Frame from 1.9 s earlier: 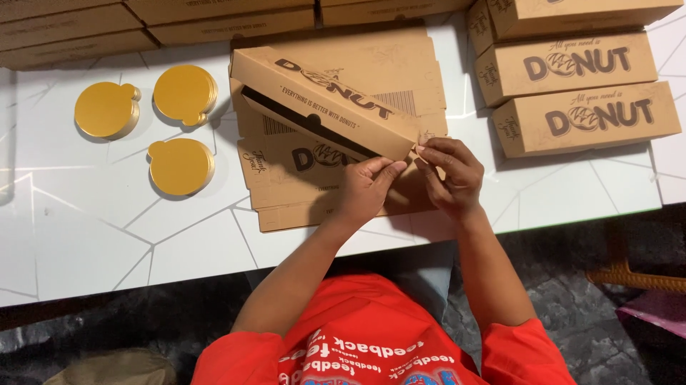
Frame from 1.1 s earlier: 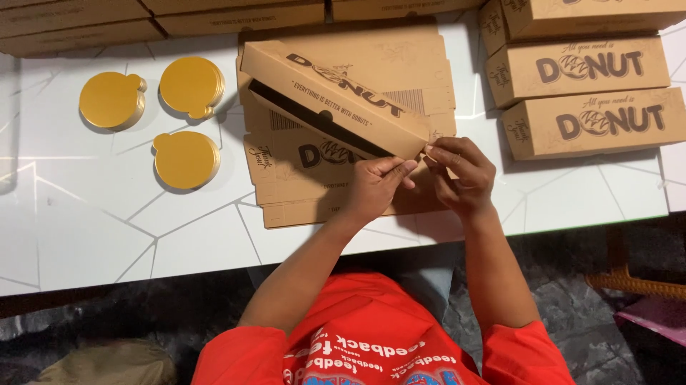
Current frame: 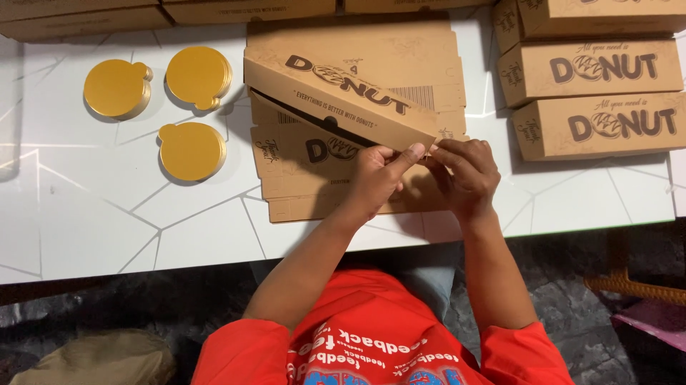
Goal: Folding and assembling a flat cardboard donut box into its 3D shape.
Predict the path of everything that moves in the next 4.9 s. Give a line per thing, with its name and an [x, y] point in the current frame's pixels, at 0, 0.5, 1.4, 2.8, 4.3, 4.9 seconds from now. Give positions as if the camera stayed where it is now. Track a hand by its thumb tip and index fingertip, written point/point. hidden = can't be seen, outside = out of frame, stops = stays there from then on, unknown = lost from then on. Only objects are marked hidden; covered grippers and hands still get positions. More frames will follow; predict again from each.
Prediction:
assembled cardboard donut box: [340, 102] [342, 106] [363, 107] [363, 112] stops
left hand: [426, 145]/[418, 161] [332, 131]/[330, 134] [252, 129]/[272, 74] [309, 136]/[297, 111] [292, 150]/[293, 108] [288, 150]/[293, 108]
right hand: [426, 152]/[427, 152] [443, 131]/[440, 98] [468, 102]/[455, 65] [424, 138]/[432, 101] [421, 139]/[441, 80] [433, 135]/[435, 83]

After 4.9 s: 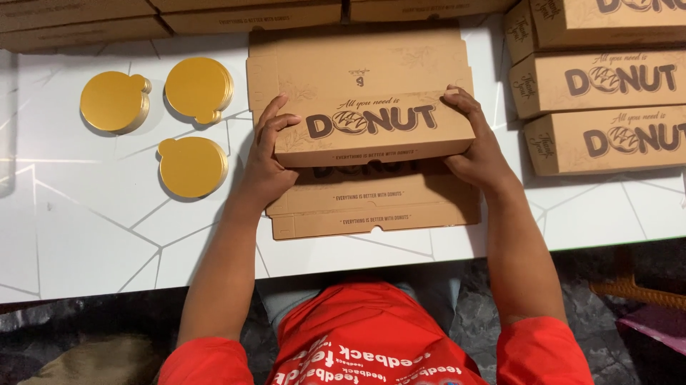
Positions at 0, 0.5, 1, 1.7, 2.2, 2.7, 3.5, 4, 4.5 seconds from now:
left hand: [292, 165]/[298, 123] [295, 163]/[298, 124] [294, 162]/[298, 122] [286, 166]/[302, 123] [286, 162]/[302, 124] [287, 164]/[302, 125] [292, 143]/[274, 99] [269, 143]/[272, 98] [271, 127]/[278, 104]
right hand: [442, 149]/[445, 97] [436, 150]/[448, 99] [446, 148]/[446, 96] [452, 152]/[446, 98] [450, 152]/[445, 101] [444, 154]/[445, 99] [472, 133]/[470, 78] [477, 118]/[466, 80] [472, 123]/[472, 88]

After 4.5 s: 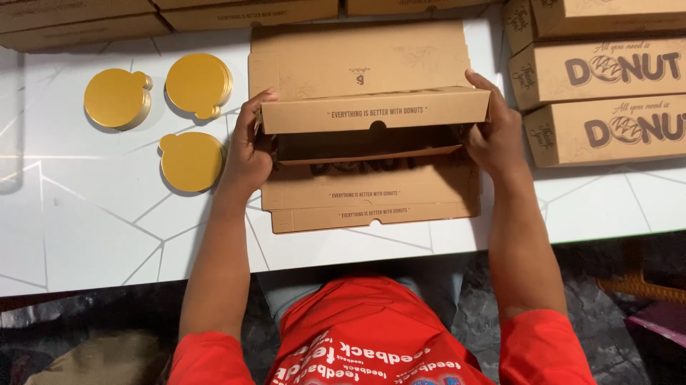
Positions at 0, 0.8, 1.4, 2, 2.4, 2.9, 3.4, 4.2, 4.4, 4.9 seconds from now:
assembled cardboard donut box: [373, 123] [370, 130] [365, 126] [358, 126] [358, 126] [364, 128] [357, 126] [363, 126] stops
left hand: [270, 122]/[276, 98] [281, 167]/[305, 121] [342, 166]/[336, 97] [343, 169]/[330, 91] [351, 168]/[325, 88] [344, 169]/[327, 90] [344, 167]/[327, 90] [347, 164]/[337, 82] [357, 167]/[339, 80] [357, 168]/[341, 81]
right hand: [472, 116]/[470, 80] [468, 133]/[441, 113] [387, 158]/[388, 106] [376, 170]/[364, 87] [376, 169]/[375, 87] [394, 167]/[394, 87] [376, 168]/[370, 84] [391, 165]/[392, 85] [382, 166]/[383, 84] [386, 166]/[379, 84]

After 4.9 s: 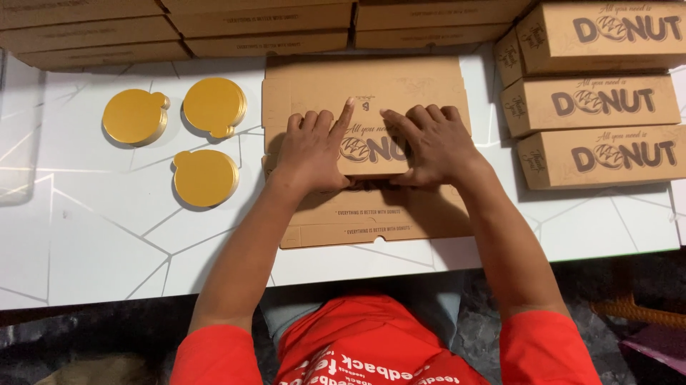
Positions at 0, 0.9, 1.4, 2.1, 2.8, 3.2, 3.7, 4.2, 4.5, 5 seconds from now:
assembled cardboard donut box: [372, 148] [371, 148] [372, 139] [372, 133] [530, 108] [628, 95] [627, 89] stops
left hand: [363, 186]/[350, 106] [348, 190]/[335, 120] [339, 181]/[322, 126] [334, 172]/[320, 121] [341, 177]/[334, 135] [347, 183]/[335, 141] [314, 162]/[296, 130] [296, 152]/[270, 135] [295, 153]/[271, 136] [336, 235]/[343, 170]
right hand: [391, 185]/[385, 110] [407, 185]/[416, 107] [420, 168]/[470, 103] [443, 139]/[467, 95] [617, 117]/[643, 96] outside outside [463, 186]/[484, 178] [456, 185]/[480, 170] [443, 214]/[456, 173]

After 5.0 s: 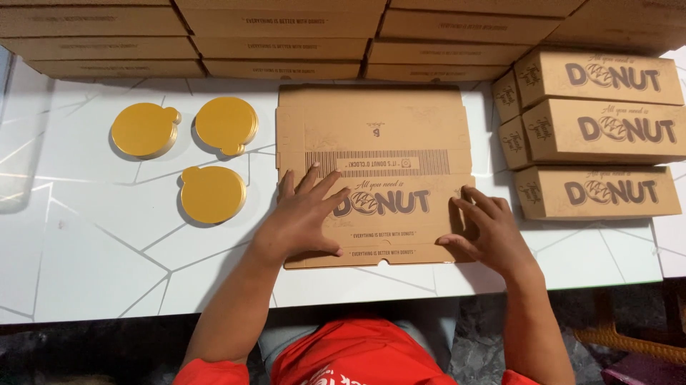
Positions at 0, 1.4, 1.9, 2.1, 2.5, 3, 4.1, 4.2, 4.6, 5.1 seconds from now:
flat cardboard donut box blank: [376, 174] [377, 172] [377, 170] [376, 173] [385, 170] [411, 169] [378, 168] [379, 167] [380, 168] [381, 177]
left hand: [339, 256]/[347, 192] [308, 181]/[283, 164] [312, 181]/[281, 161] [312, 179]/[282, 159] [256, 160]/[272, 136] [290, 165]/[290, 151] [298, 179]/[272, 156] [299, 182]/[273, 151] [301, 184]/[277, 151] [299, 198]/[280, 158]
right hand: [442, 240]/[455, 200] [456, 221]/[488, 187] [477, 237]/[471, 203] [473, 218]/[463, 211] [509, 186]/[503, 191] [569, 154]/[593, 145] [453, 166]/[474, 147] [449, 167]/[473, 147] [450, 168]/[474, 146] [459, 147]/[484, 141]

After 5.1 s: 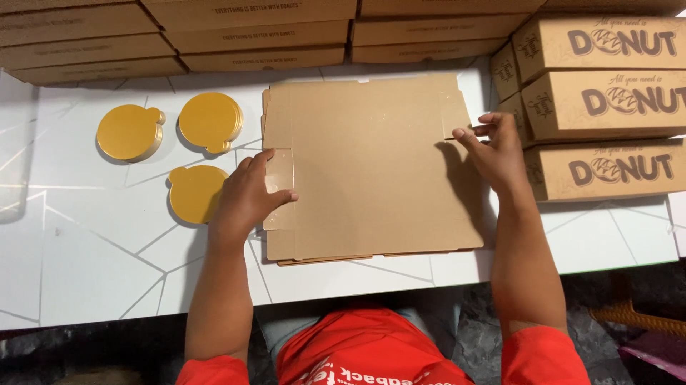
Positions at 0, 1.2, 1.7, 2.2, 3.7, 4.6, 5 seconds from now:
flat cardboard donut box blank: [371, 168] [369, 196] stops
left hand: [290, 194]/[268, 153] [332, 124]/[330, 110] [331, 124]/[336, 110] [324, 126]/[337, 115] [381, 156]/[380, 120] [308, 138]/[300, 126] [318, 133]/[305, 123]
right hand: [456, 130]/[483, 122] [461, 129]/[476, 99] [408, 123]/[395, 108] [398, 113]/[400, 112] [402, 147]/[417, 116] [402, 146]/[416, 116] [408, 141]/[413, 119]

